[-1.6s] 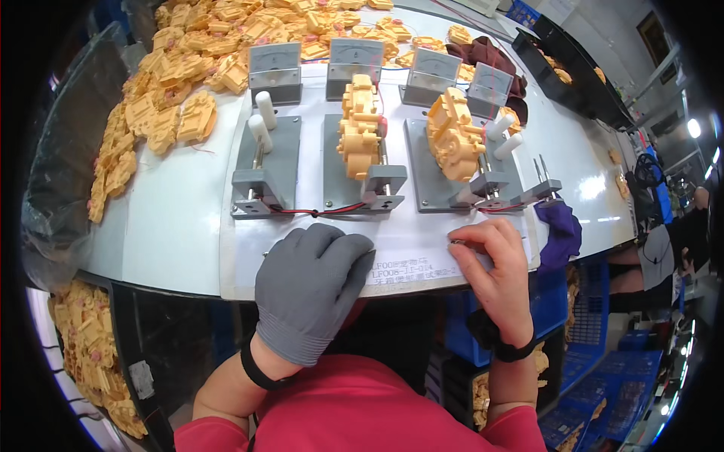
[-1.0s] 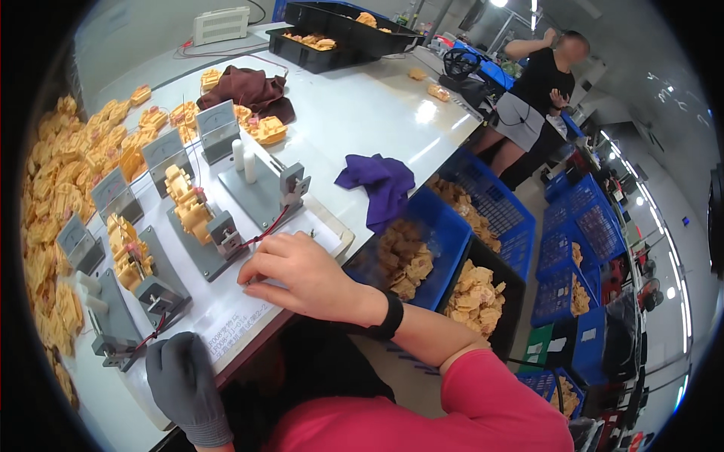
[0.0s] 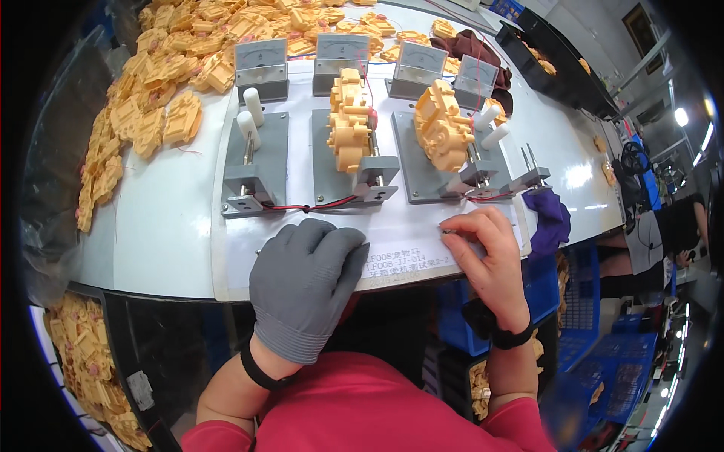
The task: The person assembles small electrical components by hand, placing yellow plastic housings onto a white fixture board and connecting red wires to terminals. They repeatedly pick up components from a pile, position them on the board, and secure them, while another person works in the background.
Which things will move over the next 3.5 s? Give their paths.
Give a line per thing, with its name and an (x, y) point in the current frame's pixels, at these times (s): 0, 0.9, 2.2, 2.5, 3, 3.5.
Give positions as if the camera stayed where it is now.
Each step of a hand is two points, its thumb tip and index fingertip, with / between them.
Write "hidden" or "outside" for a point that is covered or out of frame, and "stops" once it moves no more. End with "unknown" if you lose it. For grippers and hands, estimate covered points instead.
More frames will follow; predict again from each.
right hand: (448, 238)/(449, 228) (464, 227)/(470, 214) (469, 210)/(476, 183) (461, 218)/(466, 204) (457, 238)/(458, 228) (449, 240)/(451, 231)

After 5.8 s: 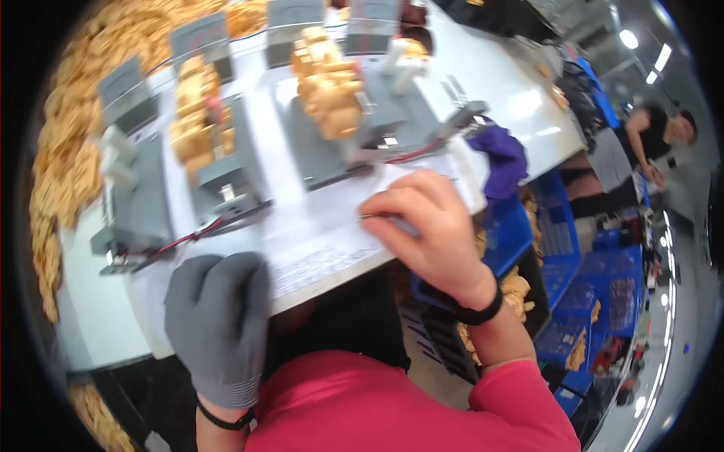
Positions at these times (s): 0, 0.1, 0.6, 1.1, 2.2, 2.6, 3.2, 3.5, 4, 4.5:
left hand: (254, 275)/(248, 264) (260, 274)/(253, 262) (267, 266)/(259, 255) (269, 265)/(259, 255) (242, 259)/(237, 250) stops
right hand: (364, 223)/(369, 213) (375, 222)/(379, 211) (385, 215)/(384, 203) (387, 208)/(387, 201) (361, 211)/(365, 204) stops

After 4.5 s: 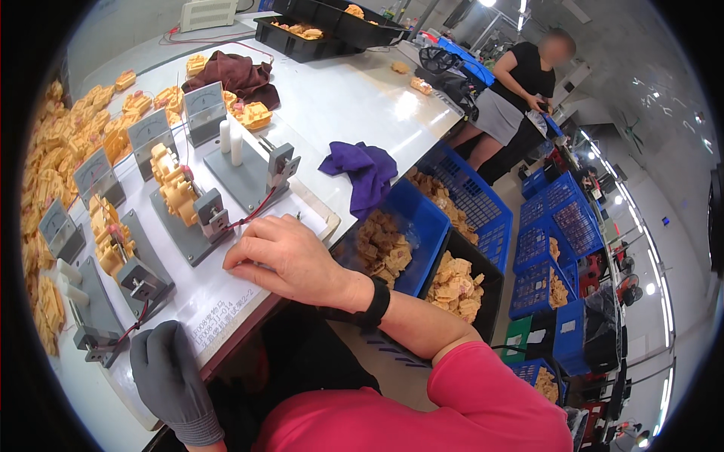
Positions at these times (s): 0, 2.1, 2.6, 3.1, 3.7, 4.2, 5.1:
left hand: (174, 337)/(169, 330) (175, 338)/(167, 330) (175, 339)/(167, 331) (180, 335)/(173, 329) (190, 334)/(180, 326) (190, 334)/(180, 327) (131, 221)/(156, 143)
right hand: (238, 273)/(236, 264) (238, 273)/(239, 266) (238, 273)/(239, 266) (244, 265)/(242, 260) (256, 267)/(249, 258) (256, 267)/(251, 261) (225, 242)/(223, 195)

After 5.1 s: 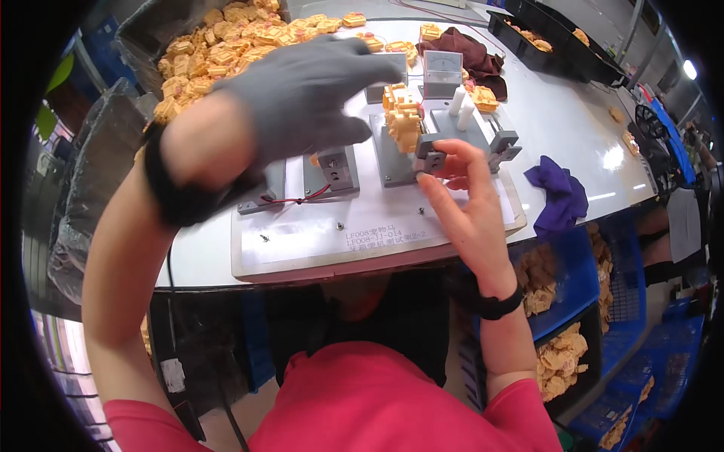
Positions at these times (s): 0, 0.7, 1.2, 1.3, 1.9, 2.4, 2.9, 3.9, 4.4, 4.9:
yellow plastic gearbox housing: (402, 116) (130, 87) hidden hidden hidden hidden hidden hidden hidden hidden
yellow plastic gearbox housing: (317, 129) (317, 129) (317, 129) (317, 129) (317, 129) (317, 129) (317, 129) (317, 129) (314, 134) (222, 94)
left hand: (348, 124)/(396, 75) (129, 96)/(131, 72) (57, 222)/(52, 214) (62, 208)/(57, 195) (244, 264)/(246, 228) (243, 266)/(245, 230) (241, 263)/(246, 232) (242, 260)/(244, 229) (283, 147)/(335, 115) (210, 110)/(226, 80)
right hand: (422, 184)/(438, 147) (444, 194)/(455, 172) (433, 186)/(445, 159) (439, 186)/(452, 159) (350, 231)/(353, 227) (353, 239)/(353, 228) (354, 239)/(354, 227) (348, 238)/(350, 221) (326, 215)/(333, 172) (352, 229)/(355, 191)

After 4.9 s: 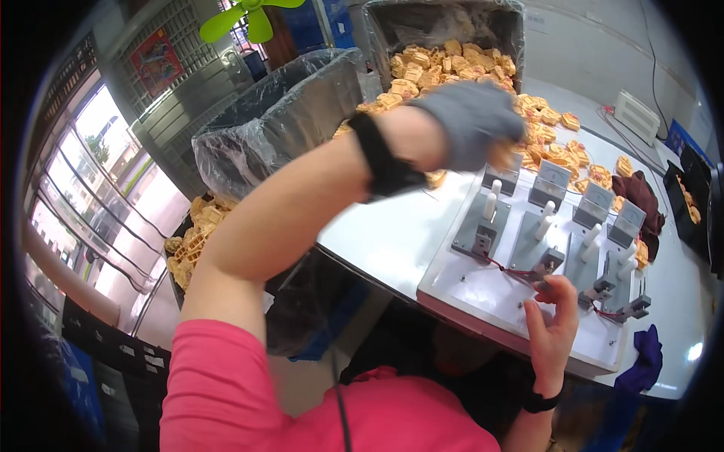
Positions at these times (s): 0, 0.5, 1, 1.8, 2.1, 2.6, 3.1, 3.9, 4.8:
yellow plastic gearbox housing: (401, 160) (401, 160) (402, 163) (422, 196) (429, 195) (429, 195) (433, 196) (441, 193) (453, 184)
left hand: (488, 153)/(510, 140) (260, 107)/(254, 91) (409, 184)/(403, 157) (390, 186)/(419, 187) (403, 187)/(433, 193) (404, 187)/(434, 194) (409, 187)/(435, 196) (418, 181)/(441, 190) (430, 167)/(451, 179)
right hand: (525, 306)/(546, 281) (532, 310)/(557, 286) (546, 304)/(575, 274) (474, 271)/(496, 236) (475, 271)/(495, 236) (472, 270)/(493, 236) (470, 270)/(489, 237) (467, 272)/(483, 247) (465, 274)/(480, 251)

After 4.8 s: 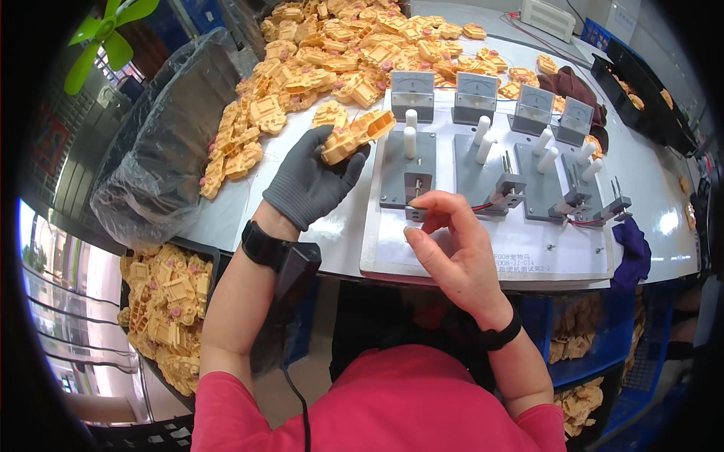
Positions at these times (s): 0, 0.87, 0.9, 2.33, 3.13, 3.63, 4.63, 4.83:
yellow plastic gearbox housing: (358, 134) (412, 137) (411, 140) (408, 132) stops
yellow plastic gearbox housing: (329, 116) (329, 116) (329, 116) (300, 182) (288, 196) (381, 265) (376, 202) (423, 197)
left hand: (323, 124)/(353, 129) (411, 135)/(416, 105) (414, 134)/(422, 107) (298, 192)/(297, 168) (286, 206)/(274, 173) (372, 287)/(339, 196) (345, 215)/(345, 179) (348, 196)/(385, 150)
right hand: (408, 238)/(417, 204) (406, 243)/(414, 206) (405, 243)/(414, 206) (393, 232)/(401, 231) (392, 240)/(404, 235) (374, 311)/(388, 268) (498, 240)/(506, 216) (496, 251)/(503, 231)

